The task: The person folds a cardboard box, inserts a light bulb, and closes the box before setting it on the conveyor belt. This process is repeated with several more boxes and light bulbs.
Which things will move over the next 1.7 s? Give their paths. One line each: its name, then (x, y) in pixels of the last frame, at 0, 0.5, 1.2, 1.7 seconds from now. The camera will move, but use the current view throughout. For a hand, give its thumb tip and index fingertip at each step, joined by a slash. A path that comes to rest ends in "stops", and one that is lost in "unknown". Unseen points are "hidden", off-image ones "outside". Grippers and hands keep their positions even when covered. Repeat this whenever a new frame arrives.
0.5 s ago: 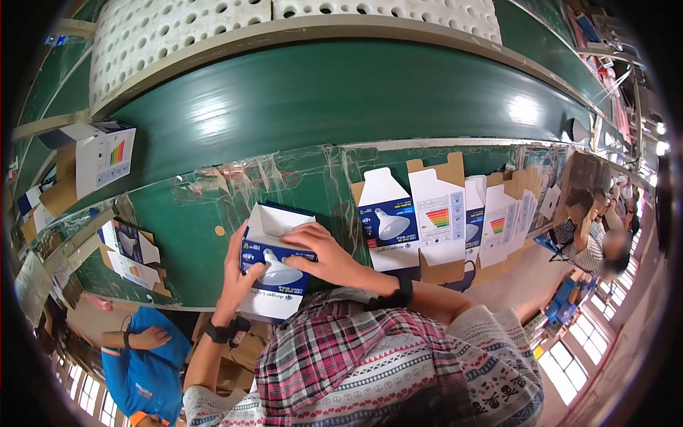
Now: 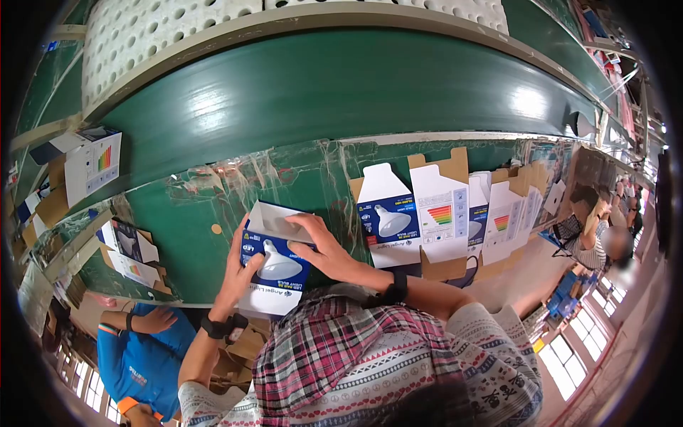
blue and white light bulb box: (275, 259) (267, 277) (319, 360) (271, 232)
left hand: (260, 253)/(250, 219) (245, 333)/(222, 294) (177, 285)/(187, 261) (214, 226)/(209, 199)
right hand: (293, 248)/(290, 222) (294, 219)/(295, 218) (306, 365)/(288, 349) (282, 262)/(282, 247)

